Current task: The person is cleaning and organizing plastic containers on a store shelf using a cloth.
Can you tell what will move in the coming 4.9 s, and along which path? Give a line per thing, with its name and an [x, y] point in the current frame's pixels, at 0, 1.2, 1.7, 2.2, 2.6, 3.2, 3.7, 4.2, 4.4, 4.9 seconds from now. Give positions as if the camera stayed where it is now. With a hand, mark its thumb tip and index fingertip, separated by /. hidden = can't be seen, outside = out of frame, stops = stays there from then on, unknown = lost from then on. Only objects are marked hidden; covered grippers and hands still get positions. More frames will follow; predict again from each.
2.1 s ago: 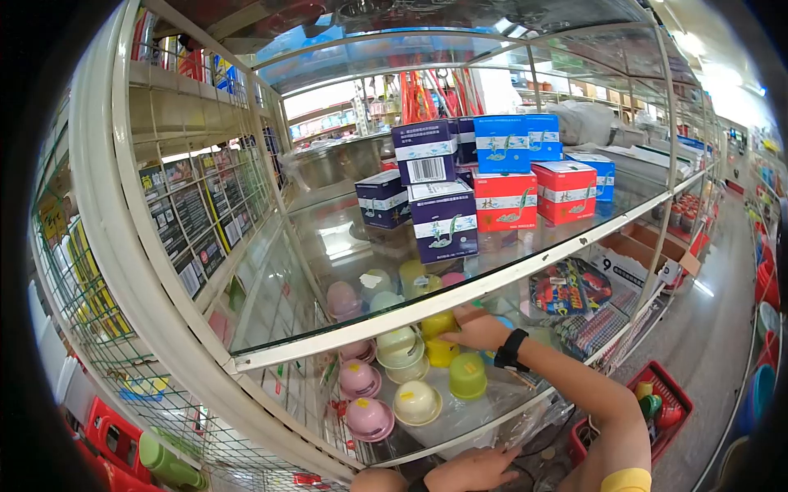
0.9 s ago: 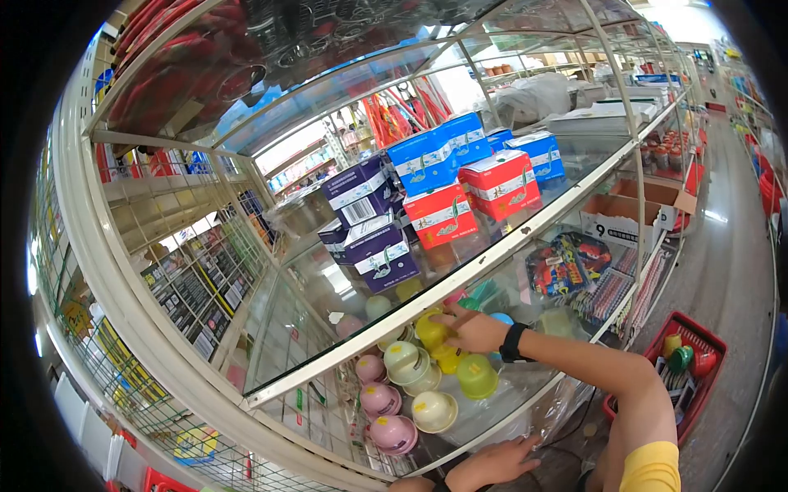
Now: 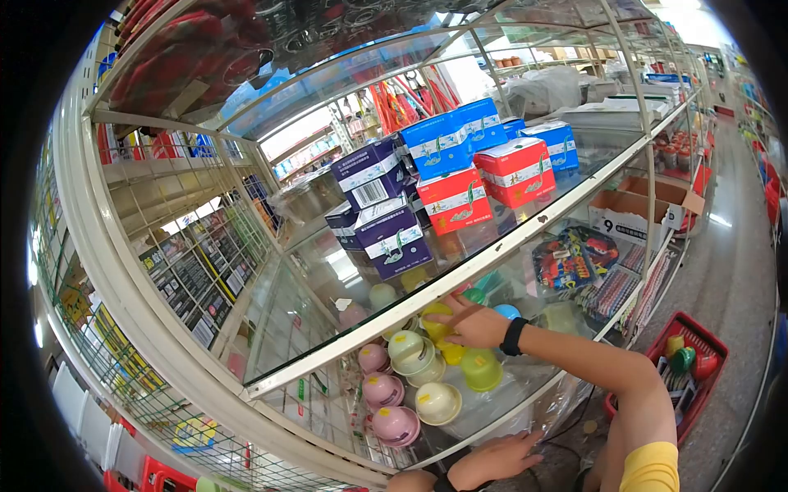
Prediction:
blue plastic container: [506, 316] [511, 321] [506, 314] [506, 319] [530, 294] [526, 293] [510, 308] [499, 320] [522, 300] [499, 317]
right hand: [447, 337]/[426, 312] [511, 326]/[503, 294] [512, 330]/[500, 303] [516, 330]/[494, 316] [528, 296]/[531, 268] [522, 289]/[531, 267] [513, 312]/[510, 283] [508, 335]/[496, 314] [520, 291]/[528, 274] [505, 327]/[490, 297]

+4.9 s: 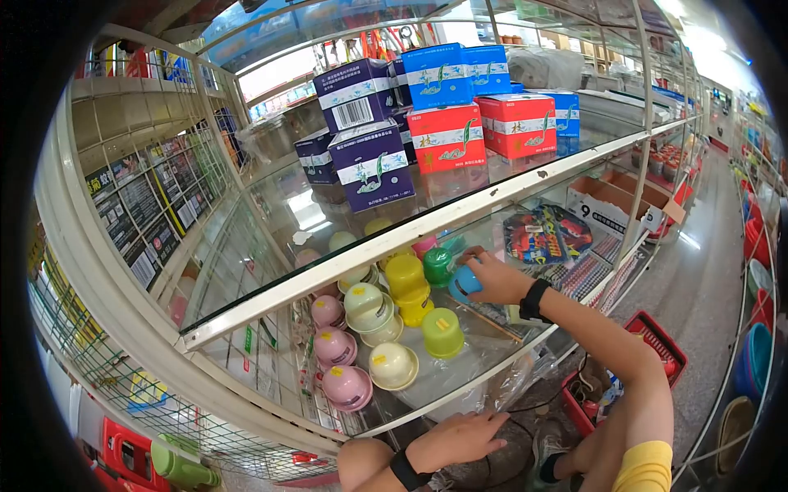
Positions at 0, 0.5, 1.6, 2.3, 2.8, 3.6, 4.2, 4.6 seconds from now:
left hand: [505, 440]/[505, 411] [504, 439]/[502, 411] [504, 434]/[504, 409] [511, 447]/[509, 424] [505, 475]/[506, 455] [490, 484]/[494, 477] outside/[522, 474] outside/[527, 476]
right hand: [471, 293]/[459, 259] [454, 274]/[460, 237] [466, 289]/[469, 241] [513, 319]/[512, 296] [604, 378]/[607, 371] [585, 407]/[602, 397] [576, 425]/[599, 415] [580, 418]/[600, 411]

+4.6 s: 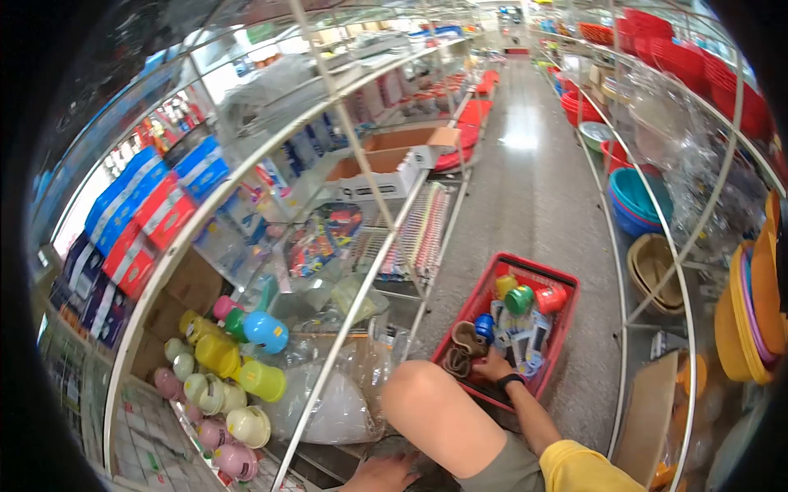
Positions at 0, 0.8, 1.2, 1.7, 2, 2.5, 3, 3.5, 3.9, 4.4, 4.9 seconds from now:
red plastic container: hidden [343, 368] [283, 413] [285, 426] [299, 438] [310, 458] [304, 433] [317, 440] [352, 435] [355, 431] [318, 419]
brown cleaning cloth: [464, 347] [464, 347] hidden hidden hidden hidden hidden hidden hidden hidden [461, 298]
left hand: [416, 481]/[421, 457] [354, 419]/[309, 395] [313, 433]/[248, 399] [317, 446]/[271, 411] [329, 459]/[284, 425] [331, 486]/[283, 427] [331, 467]/[272, 410] [339, 465]/[294, 417] [374, 458]/[330, 414] [376, 452]/[329, 409] [313, 427]/[301, 400]
right hand: [470, 365]/[489, 345] [352, 367]/[322, 332] [310, 430]/[270, 404] [310, 445]/[266, 411] [321, 450]/[278, 417] [306, 443]/[278, 412] [297, 408]/[282, 388] [451, 219]/[442, 217] [480, 357]/[482, 347] [479, 359]/[480, 348] [472, 263]/[475, 242]

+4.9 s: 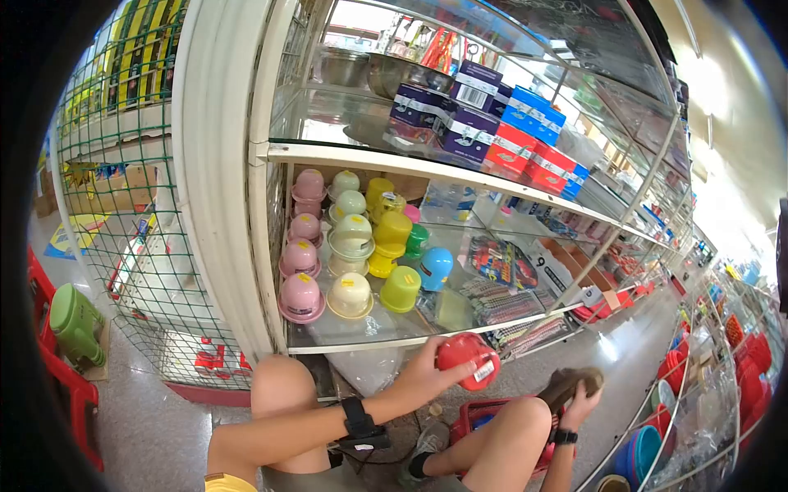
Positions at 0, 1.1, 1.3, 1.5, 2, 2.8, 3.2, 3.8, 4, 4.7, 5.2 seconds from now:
red plastic container: [468, 362] [431, 346] [435, 344] [432, 329] [438, 334] [448, 340] [429, 346] [433, 366] [434, 373] [453, 392] [452, 385]
brown cleaning cloth: [571, 386] [465, 336] [465, 329] [444, 355] [440, 368] [487, 347] [456, 364] [449, 373] [466, 377] [488, 380] [484, 380]
left hand: [472, 364]/[459, 339] [435, 347]/[428, 312] [438, 356]/[432, 306] [443, 369]/[439, 305] [426, 383]/[438, 340] [459, 372]/[430, 303] [448, 372]/[431, 328] [443, 346]/[457, 346] [452, 363]/[455, 349] [454, 428]/[453, 356] [464, 407]/[453, 348]
right hand: [581, 378]/[591, 370] [461, 350]/[455, 318] [461, 346]/[448, 330] [455, 368]/[469, 315] [457, 384]/[462, 338] [480, 358]/[476, 342] [467, 390]/[459, 359] [447, 394]/[487, 336] [443, 407]/[473, 337] [479, 381]/[473, 364] [471, 397]/[474, 358]

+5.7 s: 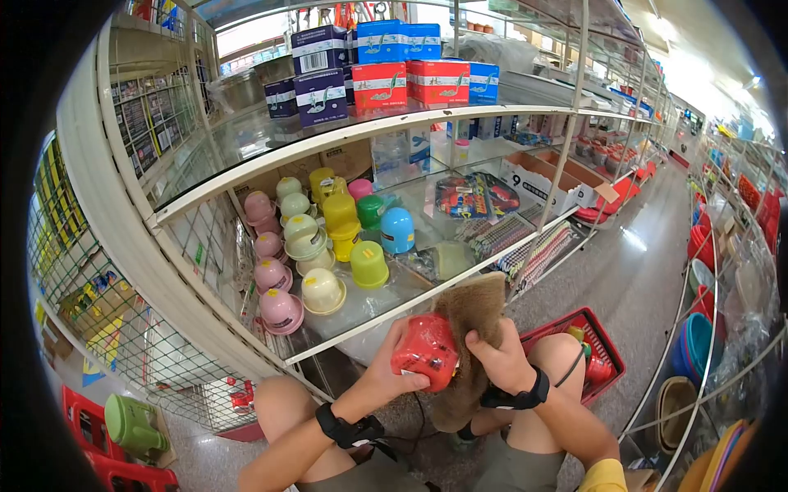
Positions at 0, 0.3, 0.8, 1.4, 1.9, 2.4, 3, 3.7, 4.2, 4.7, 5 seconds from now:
brown cleaning cloth: [470, 338] [472, 340] [466, 342] [478, 334] [471, 338] [475, 341] [465, 329] [455, 334] [461, 334] [462, 340] [456, 349]
left hand: [425, 379]/[423, 311] [413, 369]/[414, 307] [433, 390]/[419, 313] [432, 390]/[418, 309] [434, 397]/[418, 316] [414, 370]/[404, 304] [446, 399]/[420, 327] [442, 376]/[413, 310] [445, 382]/[418, 317] [442, 384]/[413, 313] [436, 388]/[418, 320]
right hand: [458, 334]/[458, 319] [467, 340]/[457, 314] [443, 358]/[447, 326] [465, 342]/[462, 317] [443, 356]/[448, 326] [467, 339]/[456, 319] [448, 341]/[453, 324] [442, 356]/[447, 326] [445, 345]/[445, 322] [443, 357]/[441, 333] [435, 364]/[437, 328]

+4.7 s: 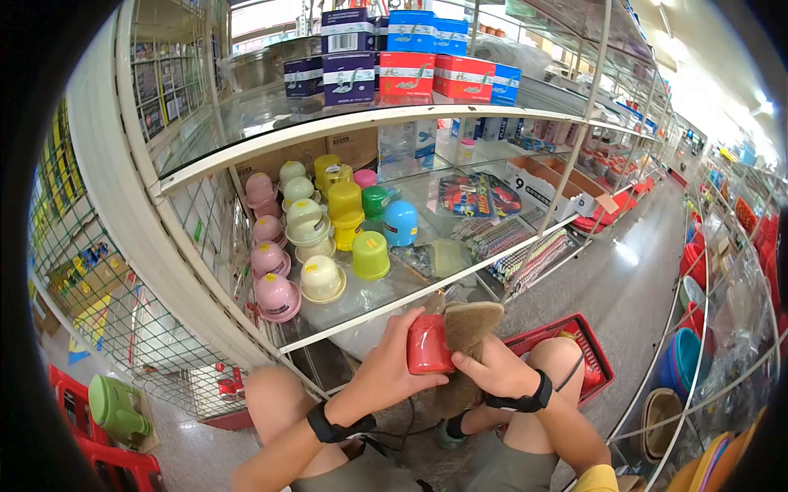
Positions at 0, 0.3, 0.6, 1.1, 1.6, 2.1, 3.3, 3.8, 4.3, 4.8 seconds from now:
red plastic container: [430, 346] [426, 355] [429, 355] [421, 354] [428, 368] [437, 375] [430, 368] [429, 370] [435, 372] [431, 365]
brown cleaning cloth: [468, 336] [463, 344] [468, 340] [464, 348] [476, 358] [488, 358] [481, 365] [473, 368] [476, 366] [484, 361]
left hand: [445, 380]/[421, 307] [440, 384]/[426, 314] [437, 389]/[425, 316] [430, 387]/[422, 315] [435, 404]/[439, 333] [438, 406]/[447, 343] [437, 395]/[429, 328] [434, 394]/[432, 332] [439, 396]/[437, 333] [442, 396]/[427, 323]
right hand: [449, 353]/[447, 328] [441, 359]/[444, 323] [444, 348]/[449, 321] [431, 383]/[433, 317] [438, 392]/[436, 327] [448, 384]/[439, 332] [453, 370]/[445, 333] [452, 379]/[444, 337] [455, 375]/[447, 335] [452, 387]/[446, 332]

